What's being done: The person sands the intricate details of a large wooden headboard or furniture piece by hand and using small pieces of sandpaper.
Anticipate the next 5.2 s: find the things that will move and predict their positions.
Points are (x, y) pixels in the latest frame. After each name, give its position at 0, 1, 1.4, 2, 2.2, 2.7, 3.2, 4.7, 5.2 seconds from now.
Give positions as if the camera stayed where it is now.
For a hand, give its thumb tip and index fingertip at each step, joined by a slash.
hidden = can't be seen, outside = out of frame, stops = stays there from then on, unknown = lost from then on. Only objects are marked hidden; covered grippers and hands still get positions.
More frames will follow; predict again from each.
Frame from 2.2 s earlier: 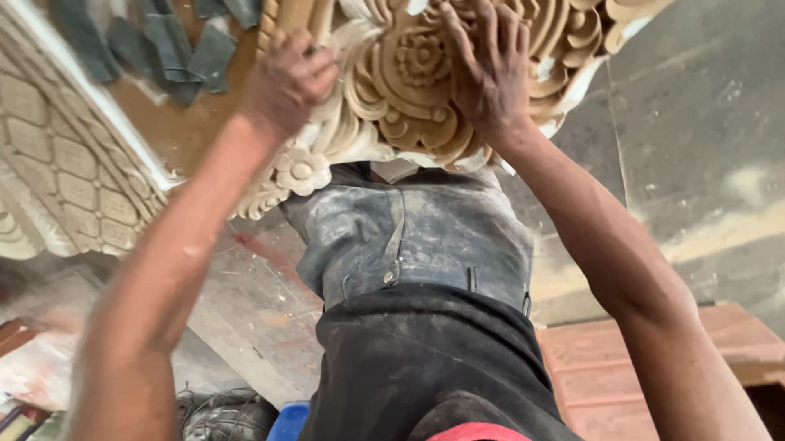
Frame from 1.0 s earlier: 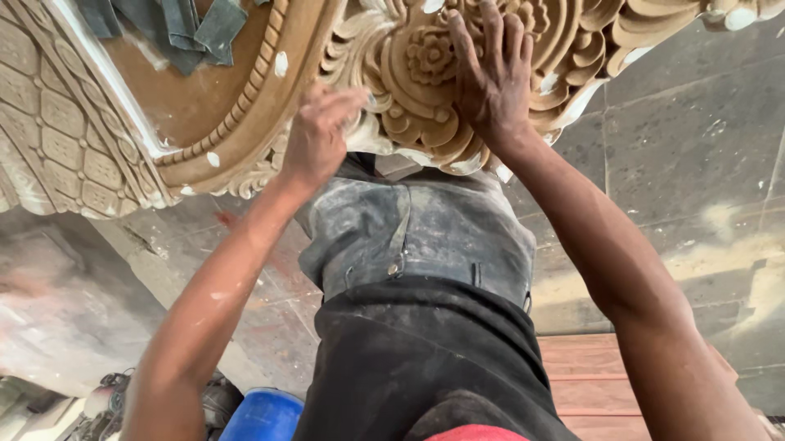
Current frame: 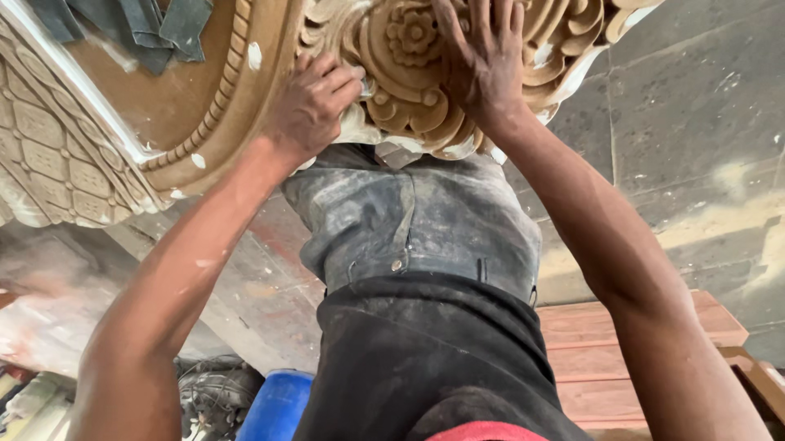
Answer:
small folded gray sandpaper piece: (364, 83) (358, 107) (331, 83) (331, 65) (350, 75) (335, 82) (346, 88) (330, 62) (340, 67)
left hand: (339, 88)/(353, 87) (344, 100)/(353, 103) (309, 90)/(329, 86) (340, 85)/(350, 69) (351, 91)/(362, 76) (326, 105)/(349, 88) (335, 102)/(355, 83) (337, 85)/(338, 82) (344, 78)/(352, 74)
right hand: (453, 46)/outside (451, 55)/(444, 2) (452, 54)/(445, 3) (459, 49)/(461, 4) (463, 47)/outside (466, 45)/outside (472, 40)/outside (474, 48)/outside (476, 55)/outside

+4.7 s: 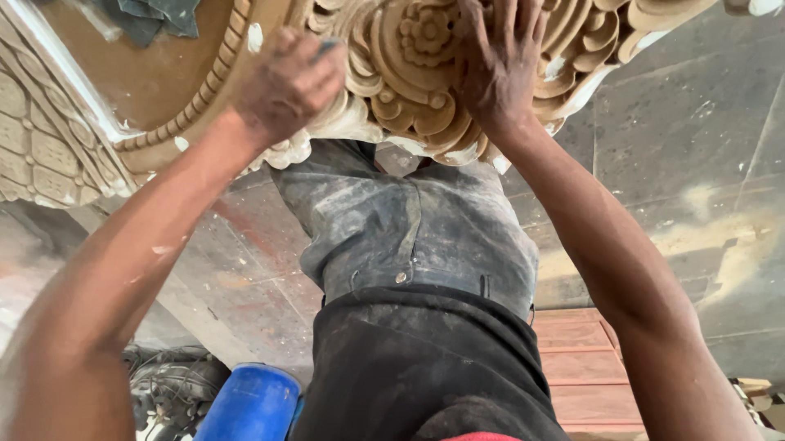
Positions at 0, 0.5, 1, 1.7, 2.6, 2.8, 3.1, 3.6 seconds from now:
small folded gray sandpaper piece: (326, 50) (337, 56) (335, 63) (332, 73) (379, 99) (408, 114) (426, 93) (447, 35)
left hand: (332, 75)/(333, 72) (340, 68)/(349, 65) (337, 62)/(334, 69) (327, 96)/(342, 83) (376, 93)/(369, 83) (399, 130)/(398, 115) (332, 74)/(323, 55) (334, 51)/(329, 22)
right hand: (472, 49)/outside (474, 56)/outside (476, 56)/outside (476, 43)/outside (423, 92)/(422, 75) (417, 126)/(402, 107) (415, 99)/(426, 77) (432, 58)/(457, 25)

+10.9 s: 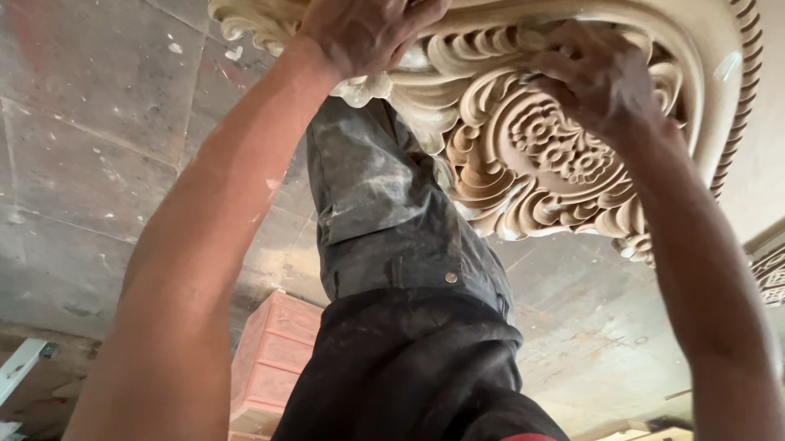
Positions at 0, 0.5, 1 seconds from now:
small folded gray sandpaper piece: (535, 47) (534, 41) (564, 68)
right hand: (521, 76)/(533, 66) (530, 55)/(542, 46) (541, 64)/(556, 61)

